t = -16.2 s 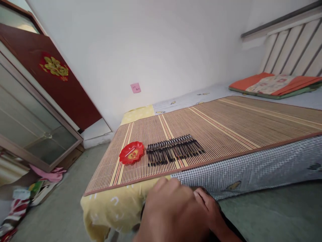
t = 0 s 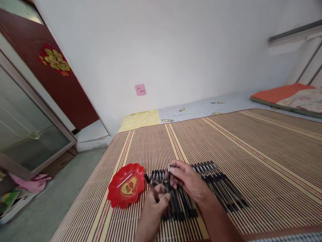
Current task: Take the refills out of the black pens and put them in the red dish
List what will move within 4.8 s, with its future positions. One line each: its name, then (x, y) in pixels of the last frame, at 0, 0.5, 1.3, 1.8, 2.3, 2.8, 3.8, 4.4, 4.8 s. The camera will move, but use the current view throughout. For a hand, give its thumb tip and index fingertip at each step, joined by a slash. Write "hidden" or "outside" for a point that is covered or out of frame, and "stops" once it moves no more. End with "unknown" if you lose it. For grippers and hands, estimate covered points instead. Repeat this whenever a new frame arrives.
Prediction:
black pen: (152, 189) (170, 191) (173, 187) (175, 191) (179, 185) (176, 188) (177, 184) stops
pen refill with black tip section: (168, 173) (195, 159) (197, 161) (201, 164) (184, 175) hidden hidden hidden hidden
left hand: (173, 192)/(165, 199) (171, 191)/(177, 195) (171, 194)/(177, 192) (174, 197)/(178, 190) (172, 195)/(178, 202) (173, 195)/(176, 200) (176, 194)/(174, 196) stops
right hand: (168, 168)/(168, 171) (209, 150)/(209, 151) (212, 150)/(211, 151) (216, 150)/(216, 150) (189, 164)/(186, 164) (181, 170)/(179, 172) (181, 168)/(177, 169) (182, 168)/(176, 166) (181, 167)/(175, 166)

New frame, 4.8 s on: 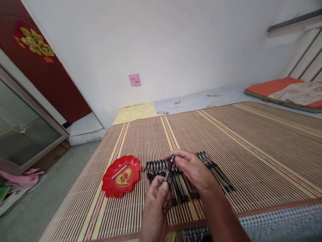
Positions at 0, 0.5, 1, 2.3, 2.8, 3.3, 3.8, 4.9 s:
black pen: (168, 173) (166, 177) (131, 171) (120, 172) (131, 171) (163, 175) (168, 172) (167, 171)
clear and black pen cap: (145, 167) (145, 167) (145, 167) (144, 161) (149, 147) (180, 151) (179, 153) (171, 161)
left hand: (168, 181)/(166, 183) (168, 181)/(167, 185) (135, 176)/(133, 178) (121, 176)/(122, 180) (132, 176)/(132, 178) (163, 181)/(164, 178) (167, 182)/(168, 179) (163, 180)/(168, 178)
right hand: (173, 157)/(167, 157) (169, 159)/(170, 162) (160, 160)/(155, 159) (143, 161)/(145, 158) (148, 144)/(147, 141) (184, 147)/(185, 144) (182, 149)/(182, 145) (172, 158)/(170, 154)

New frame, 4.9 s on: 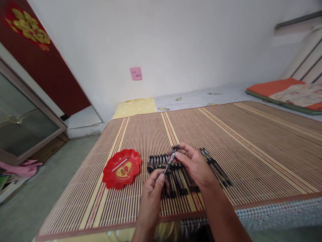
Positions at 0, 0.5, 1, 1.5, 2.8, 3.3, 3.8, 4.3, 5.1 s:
black pen: (169, 165) (166, 166) (170, 168) (168, 166) (128, 162) (131, 164) (128, 168) stops
clear and black pen cap: (173, 155) (169, 157) (172, 159) (168, 154) (129, 153) (132, 155) (131, 159) stops
left hand: (165, 173)/(169, 172) (166, 174)/(167, 173) (170, 178)/(172, 182) (171, 182)/(171, 184) (127, 169)/(128, 167) (127, 168)/(127, 164) (150, 179)/(150, 178) (147, 185)/(146, 180) (149, 183)/(147, 181)
right hand: (174, 153)/(172, 148) (169, 155)/(168, 151) (173, 151)/(172, 148) (166, 162)/(164, 164) (171, 155)/(170, 155) (171, 156)/(170, 155) (173, 154)/(172, 153) stops

